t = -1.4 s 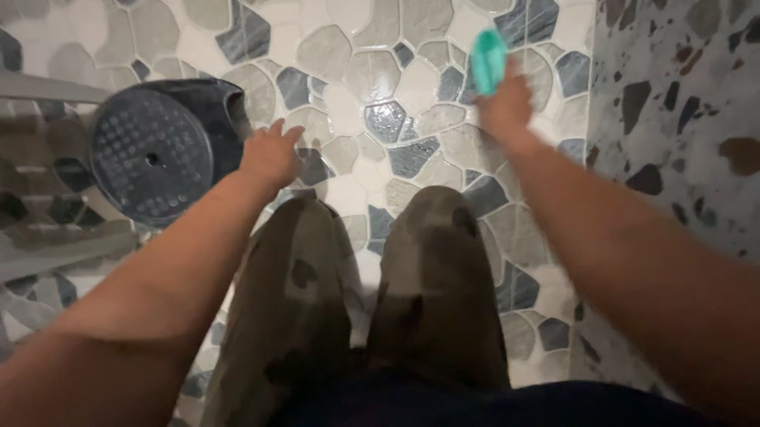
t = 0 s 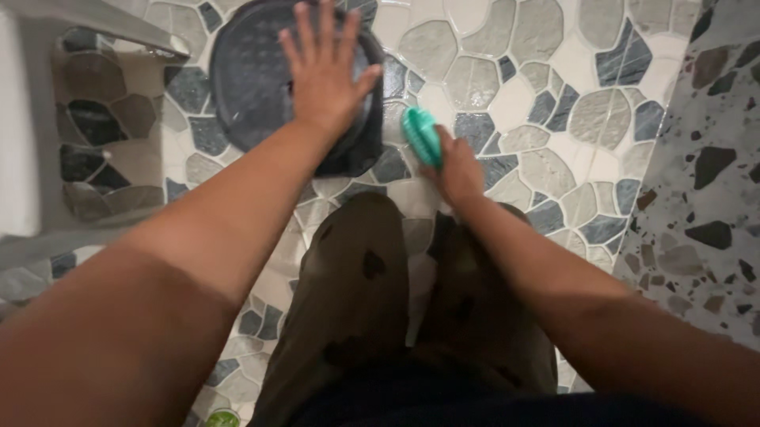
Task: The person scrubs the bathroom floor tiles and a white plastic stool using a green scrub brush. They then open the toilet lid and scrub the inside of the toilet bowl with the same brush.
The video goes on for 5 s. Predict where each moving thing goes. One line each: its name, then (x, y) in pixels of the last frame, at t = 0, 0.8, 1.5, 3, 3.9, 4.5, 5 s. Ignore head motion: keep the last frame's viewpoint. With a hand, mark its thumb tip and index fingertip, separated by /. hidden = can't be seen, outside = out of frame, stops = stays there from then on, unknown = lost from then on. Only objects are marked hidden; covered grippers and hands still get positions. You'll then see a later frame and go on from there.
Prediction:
green scrub brush: (423, 138) (496, 19) (497, 68) (571, 122) (614, 80) (632, 119) (526, 114)
black round plastic stool: (294, 85) (357, 63) (367, 67) (376, 47) (375, 47) (372, 48) (373, 55)
left hand: (378, 71)/(353, 13) (398, 75)/(387, 15) (399, 78)/(391, 15) (402, 78)/(394, 15) stops
right hand: (425, 172)/(440, 128) (478, 55)/(512, 7) (482, 102)/(523, 62) (542, 139)/(588, 128) (583, 88)/(606, 87) (606, 135)/(653, 126) (506, 140)/(530, 124)

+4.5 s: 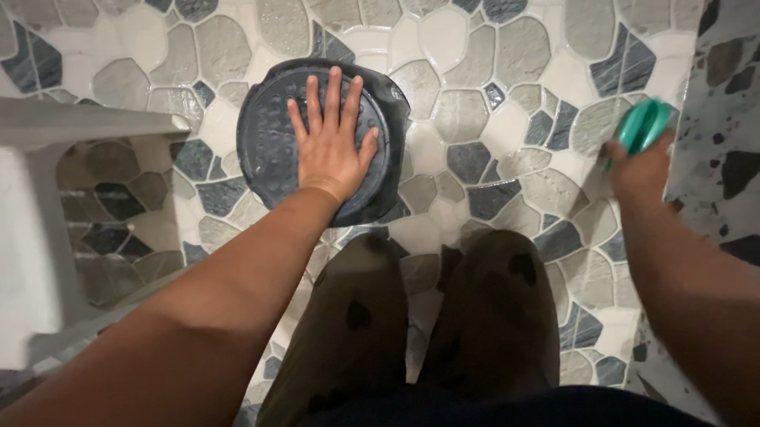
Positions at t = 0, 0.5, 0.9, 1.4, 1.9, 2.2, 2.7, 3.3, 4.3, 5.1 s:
green scrub brush: (640, 128) (520, 138) (548, 28) (619, 67) (642, 215) (515, 25) (565, 62) (501, 117) (438, 118) (371, 148)
black round plastic stool: (321, 141) (323, 142) (324, 141) (325, 142) (322, 142) (327, 144) (323, 144) (323, 144) (495, 144) (514, 141)
left hand: (376, 134)/(358, 79) (377, 132)/(359, 77) (377, 135)/(359, 80) (376, 135)/(359, 79) (376, 136)/(358, 79) (378, 135)/(359, 81) (376, 136)/(357, 80) (376, 136)/(358, 83) (407, 129)/(403, 109) (352, 172)/(350, 142)
right hand: (613, 148)/(666, 133) (503, 167)/(528, 147) (516, 55)/(557, 43) (583, 90)/(609, 76) (611, 220)/(652, 210) (502, 55)/(544, 16) (535, 98)/(583, 59) (486, 153)/(526, 111) (420, 160)/(469, 105) (480, 97)/(519, 65)

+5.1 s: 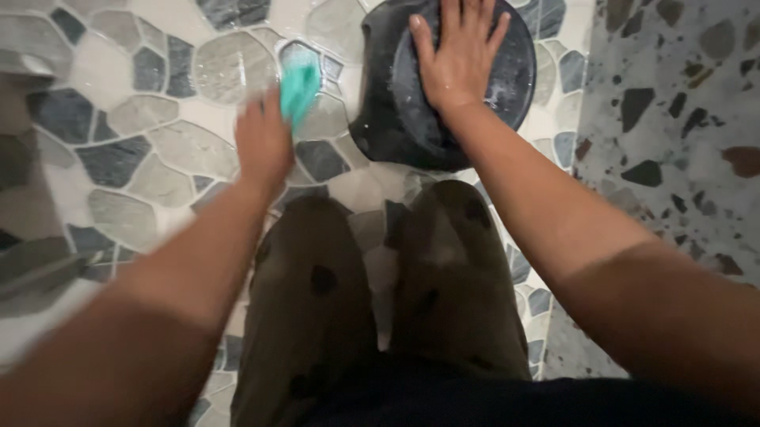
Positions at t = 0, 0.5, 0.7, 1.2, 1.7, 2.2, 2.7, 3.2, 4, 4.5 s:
green scrub brush: (299, 91) (326, 18) (315, 114) (240, 133) (257, 153) (221, 228) (267, 201) (251, 116) (258, 193) (232, 211)
black round plastic stool: (449, 78) (445, 79) (453, 77) (460, 79) (460, 105) (483, 153) (463, 186) stops
white plastic chair: (14, 166) (14, 166) (14, 166) (14, 166) (14, 166) (14, 166) (14, 166) outside outside outside
left hand: (279, 120)/(273, 84) (322, 50)/outside (296, 153)/(295, 104) (241, 174)/(212, 127) (285, 188)/(240, 159) (261, 260)/(197, 238) (283, 274)/(235, 221) outside (19, 209)/(24, 130) (33, 218)/outside
right hand: (415, 21)/outside (416, 20)/outside (415, 16)/outside (415, 15)/outside (409, 25)/outside (433, 134)/(472, 81) (262, 209)/(273, 183) (266, 156)/(267, 99) (286, 221)/(266, 177) (277, 204)/(252, 185)

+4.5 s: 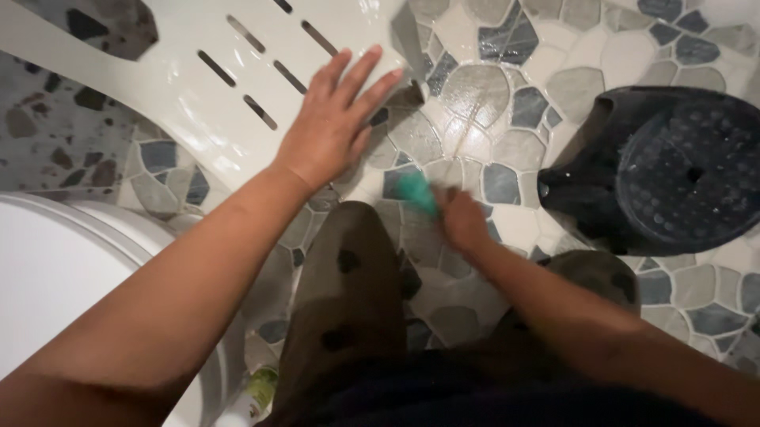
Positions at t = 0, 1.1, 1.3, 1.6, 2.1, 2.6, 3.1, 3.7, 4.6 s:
green scrub brush: (418, 193) (510, 147) (589, 108) (447, 174) (400, 170) (491, 127) (613, 142) (603, 150) (438, 157)
left hand: (368, 128)/(401, 72) (380, 113)/(409, 51) stops
right hand: (453, 205)/(444, 182) (523, 185)/(539, 174) (573, 143)/(596, 135) (466, 197)/(478, 183) (428, 180)/(439, 160) (493, 158)/(512, 138) (595, 171)/(642, 139) (576, 188)/(612, 158) (465, 168)/(473, 155)

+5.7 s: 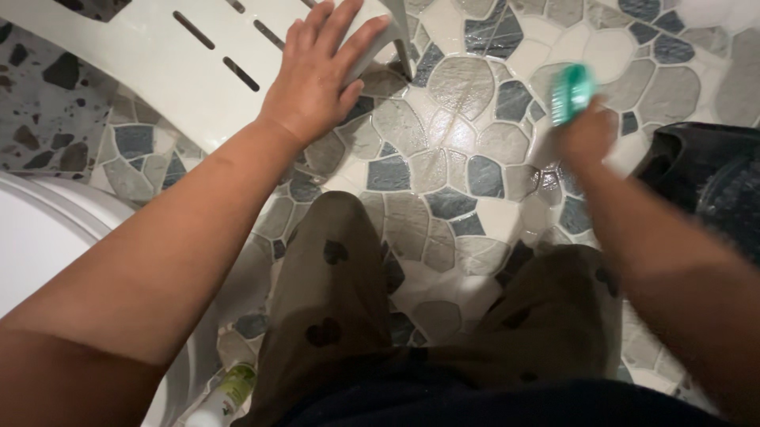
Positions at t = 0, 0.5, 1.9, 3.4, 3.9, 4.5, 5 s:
green scrub brush: (571, 96) (574, 123) (595, 125) (285, 96) (296, 78) (296, 18) (294, 71)
white plastic chair: (237, 21) (241, 25) (242, 19) (225, 26) (211, 25) (193, 16) (199, 14)
left hand: (355, 85)/(380, 21) (356, 86)/(382, 22) (356, 90)/(382, 23) (247, 149)/(193, 106) (228, 143)/(211, 95) (228, 146)/(207, 97) (238, 151)/(208, 103)
right hand: (557, 133)/(582, 113) (556, 159)/(586, 145) (568, 157)/(612, 140) (309, 153)/(321, 82) (304, 136)/(334, 54) (306, 81)/outside (307, 134)/(332, 51)

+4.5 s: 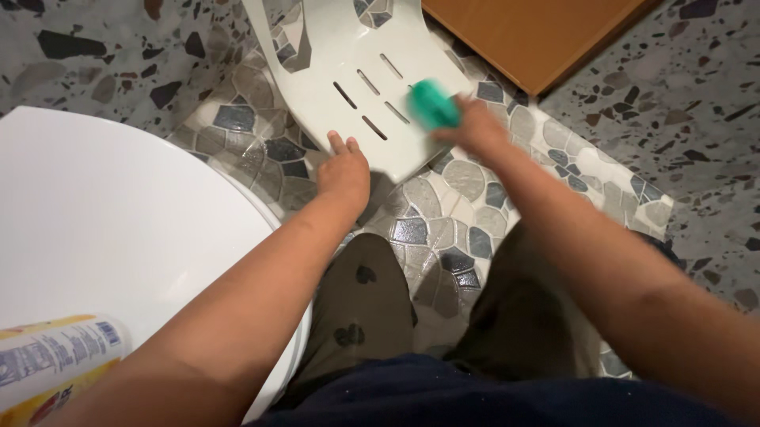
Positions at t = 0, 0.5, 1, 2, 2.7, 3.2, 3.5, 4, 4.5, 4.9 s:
green scrub brush: (435, 107) (424, 134) (398, 140) (452, 126) (416, 179) (424, 192) (466, 102) (471, 97) (474, 90) outside
white plastic chair: (370, 89) (378, 89) (389, 75) (373, 97) (424, 128) (436, 128) (434, 129) (435, 129) (435, 129) (426, 127)
left hand: (350, 173)/(346, 138) (359, 177)/(349, 141) (383, 177)/(354, 139) (362, 171)/(299, 156) (397, 215)/(346, 179) (405, 209)/(354, 183) (405, 210)/(354, 181) (405, 209)/(354, 181) (404, 209)/(356, 179) (395, 208)/(344, 178)
right hand: (432, 141)/(455, 101) (424, 173)/(446, 130) (416, 166)/(418, 123) (463, 154)/(463, 119) (446, 191)/(427, 150) (449, 220)/(441, 182) (475, 130)/(483, 87) (474, 127)/(484, 87) (473, 119)/(488, 74) (464, 46)/(484, 4)

